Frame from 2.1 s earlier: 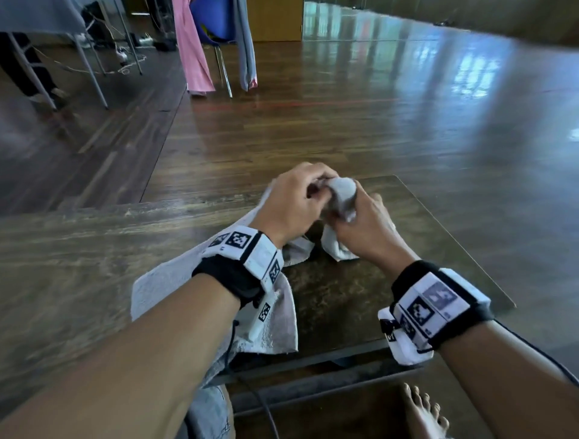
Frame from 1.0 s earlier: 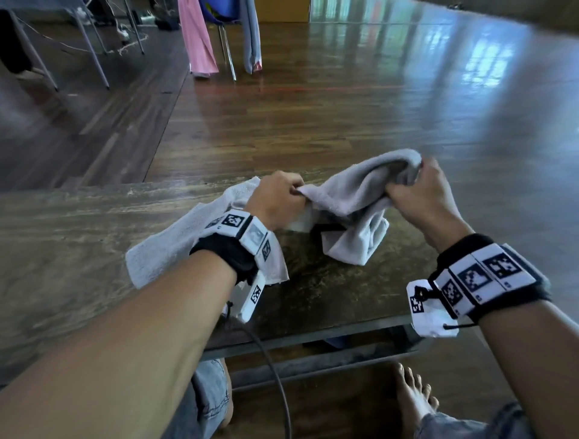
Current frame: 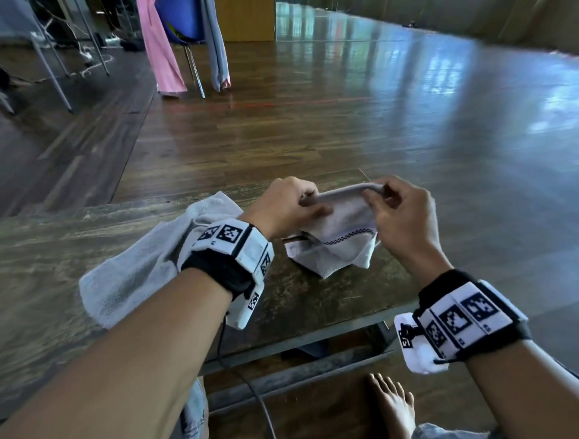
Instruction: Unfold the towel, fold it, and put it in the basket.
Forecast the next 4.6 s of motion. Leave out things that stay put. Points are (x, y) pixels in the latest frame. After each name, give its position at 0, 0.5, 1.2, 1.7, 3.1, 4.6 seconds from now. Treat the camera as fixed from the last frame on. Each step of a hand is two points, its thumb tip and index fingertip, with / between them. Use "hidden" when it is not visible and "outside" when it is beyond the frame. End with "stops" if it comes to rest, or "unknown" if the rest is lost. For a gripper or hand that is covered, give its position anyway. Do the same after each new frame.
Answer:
grey towel with checkered stripe: (337, 228) (339, 214) (322, 248) (313, 238) (288, 105) (309, 179)
left hand: (336, 208)/(311, 213) (292, 163)/(258, 180) (279, 236)/(277, 241) (260, 220)/(242, 224) (246, 82)/(233, 95) (246, 185)/(243, 193)
right hand: (366, 191)/(368, 198) (417, 176)/(410, 181) (365, 218)/(370, 230) (407, 191)/(400, 196) (341, 65)/(341, 64) (375, 162)/(375, 168)

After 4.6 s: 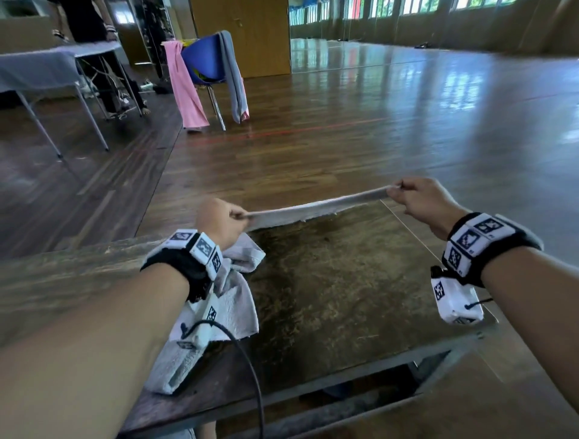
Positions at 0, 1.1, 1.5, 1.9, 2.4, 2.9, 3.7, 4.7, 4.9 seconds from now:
grey towel with checkered stripe: (317, 209) (348, 333) (335, 294) (337, 295) (341, 290) (339, 300) (336, 295) (339, 299) (342, 302)
left hand: (253, 217)/(251, 226) (267, 320)/(245, 334) (276, 220)/(256, 229) (281, 219)/(274, 216) (343, 236)/(342, 219) (357, 225)/(345, 221) (343, 221)/(338, 224) (354, 234)/(341, 241) (350, 246)/(340, 257)
right hand: (386, 188)/(386, 195) (457, 301)/(455, 318) (407, 218)/(408, 228) (378, 233)/(383, 226) (352, 227)/(356, 223) (366, 231)/(351, 225) (352, 227)/(353, 226) (347, 231)/(347, 228) (352, 235)/(350, 234)

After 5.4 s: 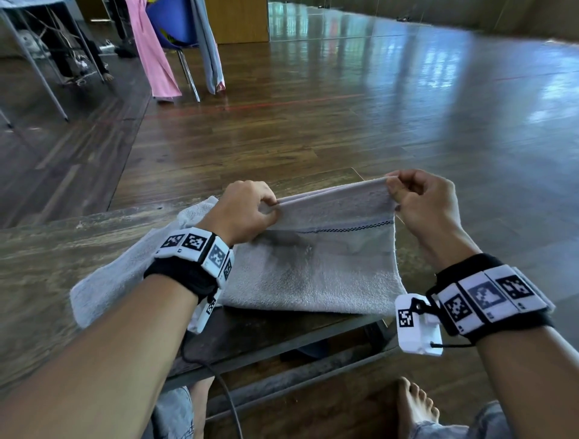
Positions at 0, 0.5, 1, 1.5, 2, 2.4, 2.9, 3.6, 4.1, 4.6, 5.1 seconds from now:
grey towel with checkered stripe: (321, 253) (328, 254) (326, 258) (328, 262) (328, 261) (343, 154) (328, 229) (328, 262) (324, 253) (326, 251) (328, 209)
left hand: (280, 212)/(277, 210) (260, 218)/(256, 214) (244, 195)/(249, 197) (245, 201)/(253, 203) (252, 196)/(257, 211) (249, 126)/(257, 129) (244, 226)/(246, 242) (248, 239)/(243, 248) (255, 224)/(253, 230) (252, 230)/(255, 226) (252, 227)/(258, 218)
right hand: (387, 178)/(384, 181) (411, 174)/(405, 178) (411, 186)/(410, 191) (416, 207)/(416, 210) (415, 212)/(412, 220) (455, 144)/(454, 144) (417, 228)/(413, 235) (402, 230)/(405, 240) (383, 220)/(384, 222) (388, 211)/(384, 209) (408, 222)/(400, 217)

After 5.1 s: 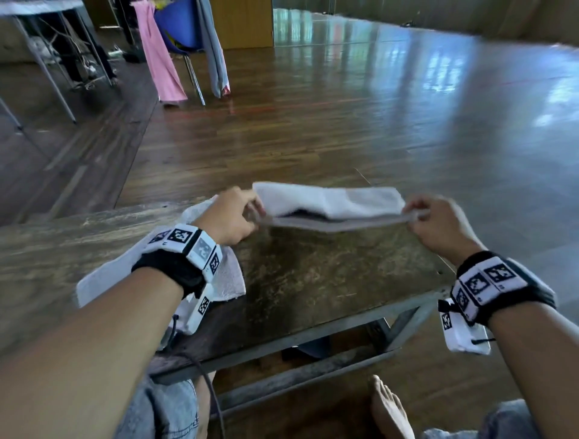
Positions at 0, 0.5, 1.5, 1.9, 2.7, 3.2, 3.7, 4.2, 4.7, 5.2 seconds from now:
grey towel with checkered stripe: (330, 206) (329, 227) (328, 273) (324, 271) (318, 272) (320, 273) (325, 274) (320, 262) (317, 255) (314, 254)
left hand: (255, 223)/(261, 215) (265, 239)/(247, 244) (312, 257)/(294, 262) (319, 283)/(315, 242) (299, 307)/(289, 240) (298, 307)/(282, 239) (306, 311)/(285, 241) (296, 287)/(277, 275) (271, 291)/(296, 277) (249, 292)/(284, 275)
right hand: (411, 220)/(402, 215) (399, 240)/(404, 236) (354, 262)/(367, 272) (314, 287)/(314, 249) (318, 282)/(336, 240) (338, 277)/(367, 238) (343, 269)/(369, 241) (339, 274)/(338, 238) (362, 280)/(339, 249) (362, 314)/(326, 277)

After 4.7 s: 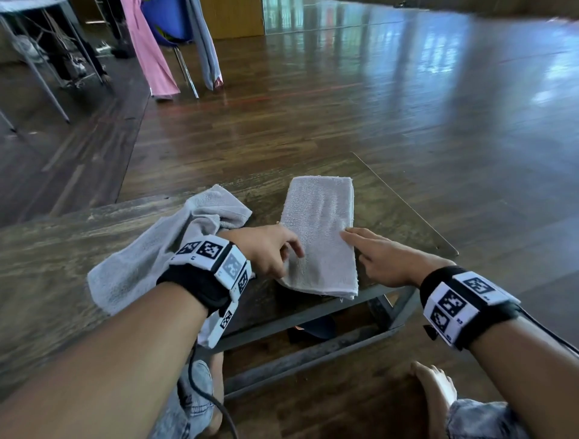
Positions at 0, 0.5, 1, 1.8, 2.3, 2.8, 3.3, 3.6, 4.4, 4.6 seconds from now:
grey towel with checkered stripe: (318, 235) (316, 234) (317, 227) (327, 237) (327, 254) (325, 251) (321, 253) (322, 241) (319, 228) (319, 229)
left hand: (276, 271)/(300, 257) (255, 273)/(288, 256) (278, 258)/(286, 258) (302, 222)/(293, 227) (311, 235)/(293, 241) (291, 216)/(284, 218) (292, 213)/(288, 220) (309, 209)/(302, 205) (354, 251)/(351, 236) (354, 244)/(354, 240)
right hand: (363, 258)/(340, 230) (365, 290)/(329, 256) (341, 270)/(341, 259) (357, 208)/(360, 220) (347, 216)/(359, 226) (346, 213)/(352, 216) (345, 216)/(356, 228) (356, 220)/(362, 238) (357, 244)/(361, 243) (359, 249)/(360, 245)

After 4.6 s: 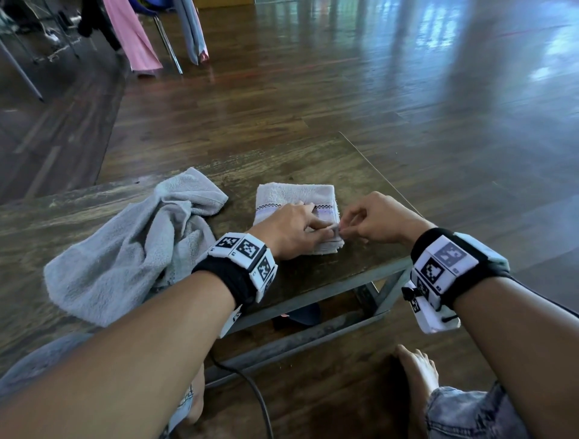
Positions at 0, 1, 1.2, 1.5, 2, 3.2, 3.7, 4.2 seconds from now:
grey towel with checkered stripe: (298, 215) (305, 220) (311, 230) (310, 233) (312, 234) (281, 206) outside outside
left hand: (334, 232)/(335, 227) (315, 232)/(301, 202) (318, 243)/(310, 207) (323, 245)/(300, 201) (324, 258)/(296, 201) (280, 173)/(272, 185) outside outside
right hand: (340, 237)/(341, 233) (323, 210)/(330, 191) (301, 226)/(309, 207) (306, 224)/(330, 197) (309, 224)/(341, 196) (319, 182)/(353, 173) outside/(3, 33) outside

